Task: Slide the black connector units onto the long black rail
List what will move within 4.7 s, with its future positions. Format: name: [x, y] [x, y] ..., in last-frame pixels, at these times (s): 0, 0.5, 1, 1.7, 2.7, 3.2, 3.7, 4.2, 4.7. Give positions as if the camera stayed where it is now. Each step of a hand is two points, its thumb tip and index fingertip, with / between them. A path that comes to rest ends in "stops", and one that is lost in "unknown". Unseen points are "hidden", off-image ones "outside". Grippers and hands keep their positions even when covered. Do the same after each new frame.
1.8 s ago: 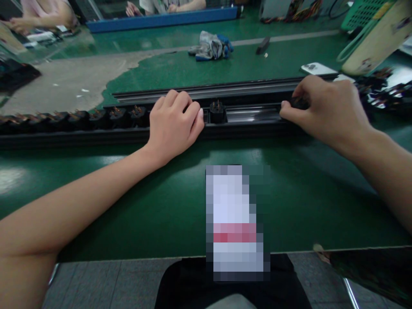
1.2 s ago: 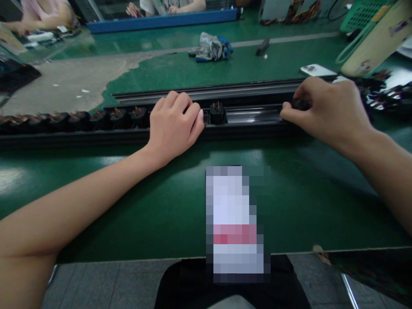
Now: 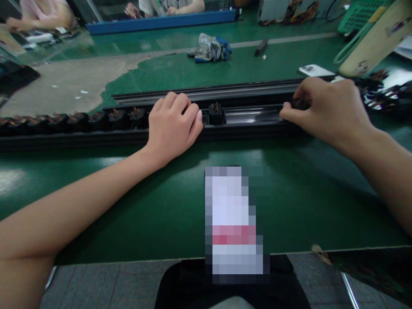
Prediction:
black connector unit: [301, 105] [301, 105] [304, 105] [305, 104] [307, 104] [308, 104] stops
right hand: [283, 110]/[291, 100] [285, 108]/[293, 99] [286, 107]/[295, 100] [287, 107]/[297, 99] [289, 106]/[300, 99] [289, 107]/[301, 99] [290, 106]/[303, 99] [291, 106]/[302, 99] [292, 106]/[305, 97]

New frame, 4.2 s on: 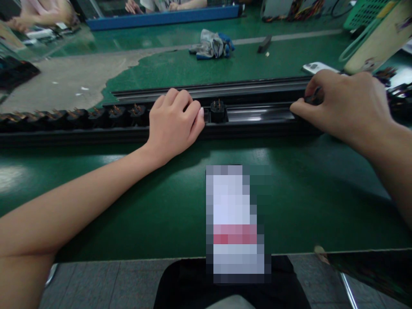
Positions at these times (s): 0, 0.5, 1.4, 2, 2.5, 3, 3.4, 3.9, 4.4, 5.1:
black connector unit: [313, 101] [315, 101] [318, 101] [320, 101] [321, 100] [322, 100] [323, 100] stops
right hand: [294, 104]/[306, 97] [295, 105]/[308, 95] [297, 105]/[310, 96] [298, 106]/[312, 96] [299, 106]/[312, 96] [300, 105]/[314, 96] stops

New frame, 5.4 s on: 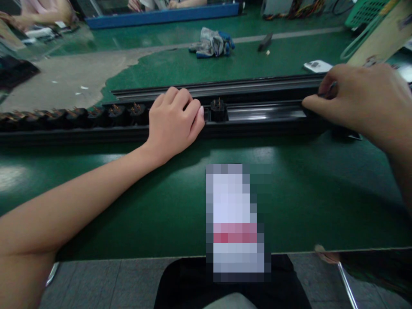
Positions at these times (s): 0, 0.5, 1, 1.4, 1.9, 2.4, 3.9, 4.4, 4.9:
right hand: [305, 103]/[317, 96] [305, 102]/[318, 97] [306, 102]/[319, 98] [307, 102]/[320, 97] [307, 103]/[321, 97] [308, 102]/[322, 99] [311, 102]/[324, 99] stops

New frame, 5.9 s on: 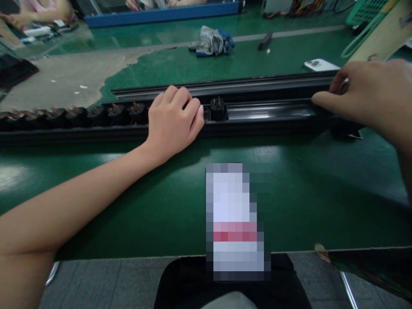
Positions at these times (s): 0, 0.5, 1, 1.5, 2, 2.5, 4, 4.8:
right hand: [314, 101]/[327, 99] [314, 100]/[331, 99] [315, 100]/[333, 98] [316, 100]/[333, 99] [316, 99]/[332, 100] [317, 98]/[335, 99] stops

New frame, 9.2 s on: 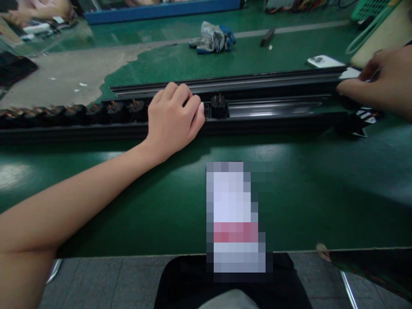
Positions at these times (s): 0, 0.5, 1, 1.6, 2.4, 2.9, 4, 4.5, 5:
left hand: [203, 106]/[203, 112] [201, 107]/[202, 112] [200, 109]/[199, 113] [198, 112]/[198, 114] [194, 110]/[191, 107] [191, 105]/[192, 112] [195, 103]/[191, 106] [198, 103]/[191, 106] [200, 102]/[189, 105]

